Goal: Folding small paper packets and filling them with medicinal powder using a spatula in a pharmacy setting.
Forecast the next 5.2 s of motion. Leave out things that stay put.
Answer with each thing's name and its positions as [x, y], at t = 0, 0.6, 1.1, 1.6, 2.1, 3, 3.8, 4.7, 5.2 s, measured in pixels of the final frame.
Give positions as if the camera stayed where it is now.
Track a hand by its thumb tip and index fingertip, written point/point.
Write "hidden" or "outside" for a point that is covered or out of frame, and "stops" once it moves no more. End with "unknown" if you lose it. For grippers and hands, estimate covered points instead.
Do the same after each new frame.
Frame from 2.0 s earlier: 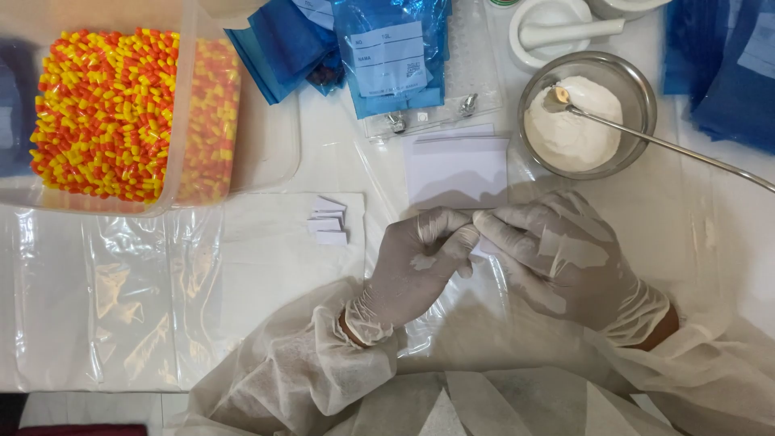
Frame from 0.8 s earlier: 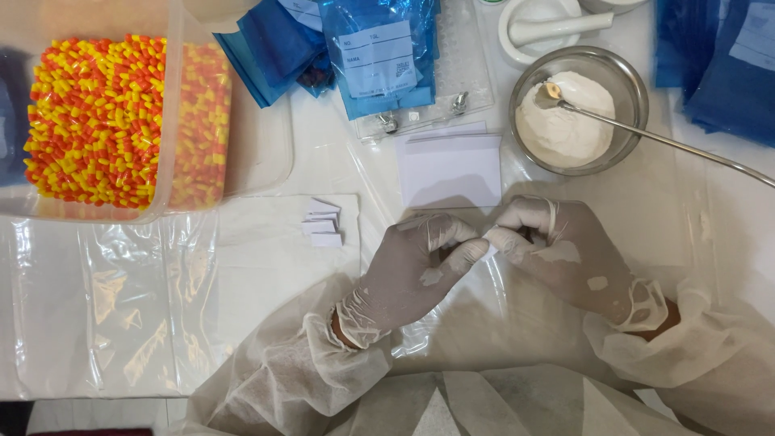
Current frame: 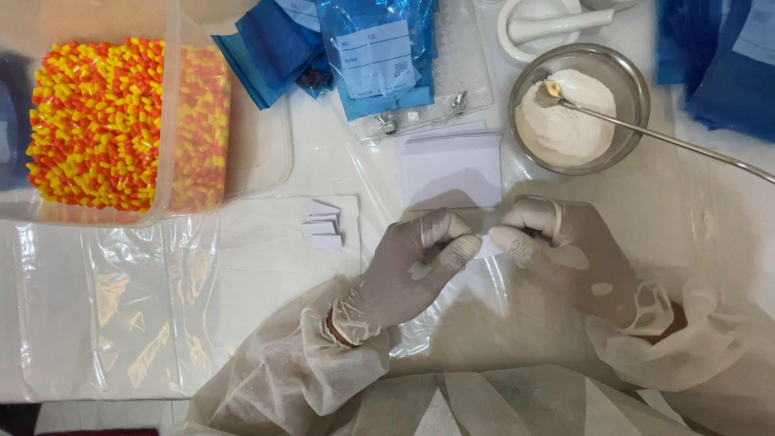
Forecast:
small folded white paper packet: [487, 246] [481, 231] [480, 228] [481, 229] [483, 224] [488, 218] [486, 218] [489, 223] [491, 224]
left hand: [473, 240]/[462, 261] [479, 240]/[483, 212] [475, 239]/[477, 213] [480, 243]/[483, 217] [475, 238]/[474, 210] [467, 227]/[462, 214] [463, 222]/[467, 206] [467, 230]/[473, 213] [468, 229]/[478, 214]
right hand: [497, 232]/[510, 256] [480, 244]/[486, 219] [488, 241]/[489, 213] [494, 241]/[492, 214] [492, 237]/[494, 209] [502, 227]/[495, 214] [505, 231]/[505, 212] stops

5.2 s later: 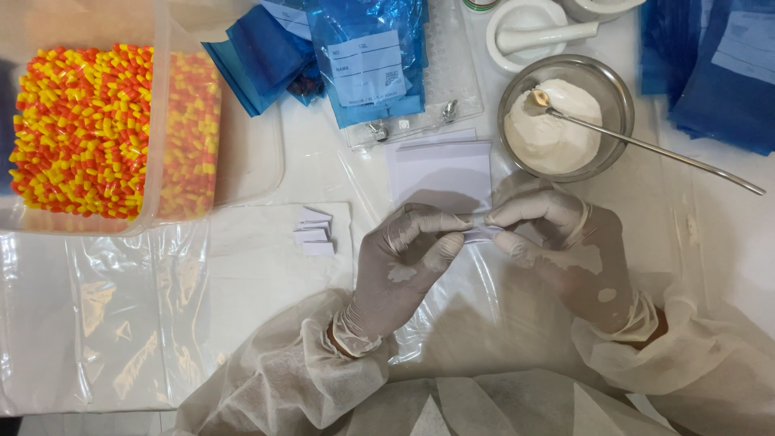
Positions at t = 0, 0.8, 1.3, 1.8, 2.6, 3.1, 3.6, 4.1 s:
right hand: [497, 236]/[495, 224] [494, 239]/[487, 226] [498, 239]/[491, 231] [504, 239]/[495, 228] [499, 236]/[494, 228] [494, 241]/[490, 232] [483, 242]/[490, 226] [485, 247]/[488, 237]

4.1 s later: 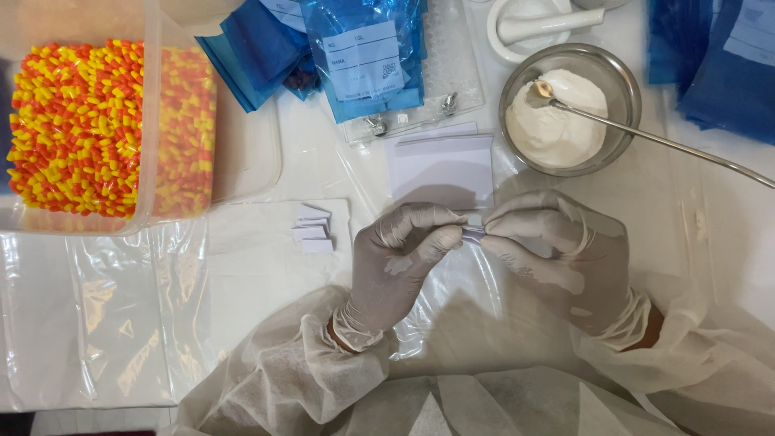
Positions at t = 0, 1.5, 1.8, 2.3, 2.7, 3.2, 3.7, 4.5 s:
small folded white paper packet: [472, 229] [474, 235] [472, 241] [475, 239] [477, 235] [481, 240] [473, 240] [475, 247]
left hand: [458, 233]/[457, 216] [461, 244]/[471, 217] [462, 243]/[473, 219] [469, 247]/[482, 225] [468, 247]/[476, 216] [474, 249]/[477, 233] [465, 243]/[465, 223] [470, 257]/[473, 231]

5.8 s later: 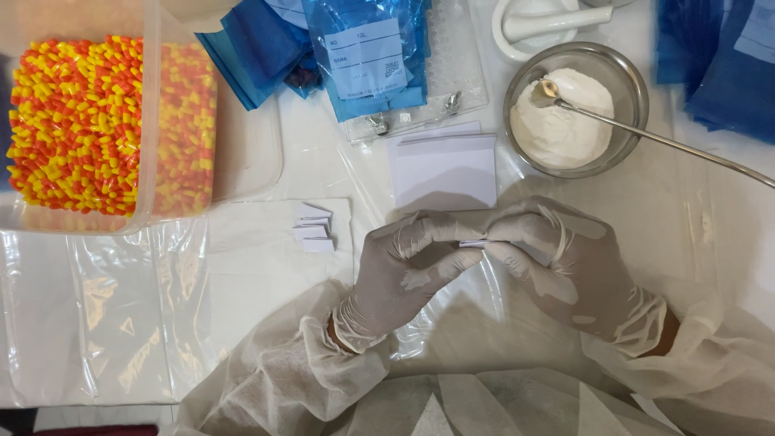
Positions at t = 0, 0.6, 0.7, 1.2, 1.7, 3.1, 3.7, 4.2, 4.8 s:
small folded white paper packet: [473, 243] [488, 248] [488, 247] [484, 248] [481, 256] [485, 258] [321, 259] [323, 254] [320, 245]
left hand: [478, 252]/[479, 234] [480, 255]/[483, 242] [453, 239]/[472, 244] [471, 247]/[482, 243] [473, 255]/[475, 256] [478, 261]/[478, 253] [300, 259]/[314, 248] [299, 255]/[310, 243] [334, 257]/[336, 247]
right hand: [499, 241]/[489, 239] [485, 246]/[486, 224] [493, 248]/[487, 230] [492, 253]/[490, 255] [484, 261]/[485, 268] [496, 262]/[484, 262] [491, 259]/[489, 269] [492, 259]/[493, 270] [501, 308]/[497, 285]

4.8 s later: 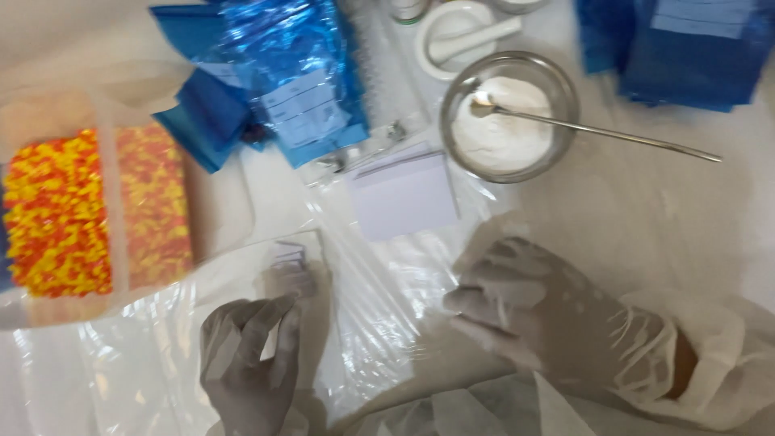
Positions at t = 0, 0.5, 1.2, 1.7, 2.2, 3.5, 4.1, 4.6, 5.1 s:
blue zip bag with label: [690, 42] [690, 42] [690, 42] [633, 12] hidden [264, 340] [268, 364] [287, 382] [244, 412]
blue zip bag with label: hidden hidden hidden hidden hidden [374, 262] [393, 260] [431, 203] outside
left hand: [292, 310]/[291, 300] [426, 316]/[429, 292] [425, 284]/[423, 270] [454, 306]/[449, 298] [404, 332]/[392, 319] [381, 284]/[383, 279] [356, 268]/[357, 253] [374, 277]/[373, 283] [348, 293]/[365, 273]
right hand: [460, 323]/[452, 300] [657, 300]/[672, 289] [620, 111]/[635, 37] [665, 41]/[648, 27] unknown

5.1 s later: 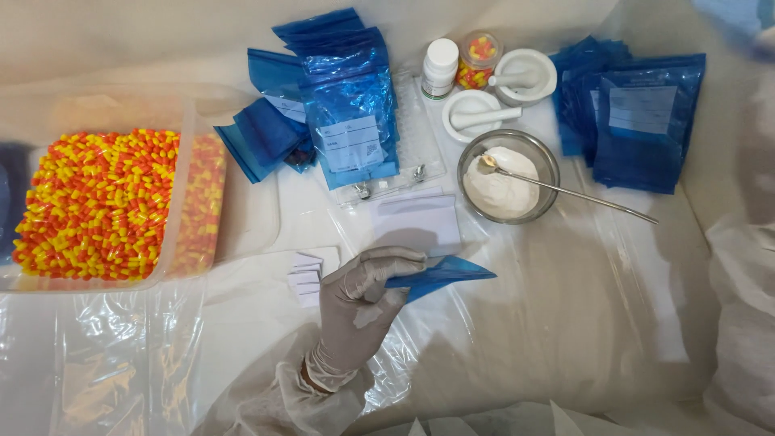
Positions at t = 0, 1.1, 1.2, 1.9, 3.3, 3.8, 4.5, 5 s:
blue zip bag with label: [442, 275] [422, 267] [432, 258] [406, 248] [433, 238] [435, 231] [418, 239] [422, 275]
blue zip bag with label: [741, 22] [612, 132] stops
left hand: [406, 280]/[420, 268] [405, 267]/[381, 240] [410, 274]/[392, 269] [404, 268]/[398, 286] [445, 286]/[429, 278] [433, 275]/[428, 283] [407, 281]/[402, 289] [461, 321]/[432, 238]
right hand: [685, 106]/[675, 89] [442, 260]/[449, 271] [448, 255]/[458, 268] [422, 295]/[423, 254] [427, 291]/[451, 289] [422, 295]/[446, 291] [451, 265]/[432, 249] [441, 277]/[435, 267]

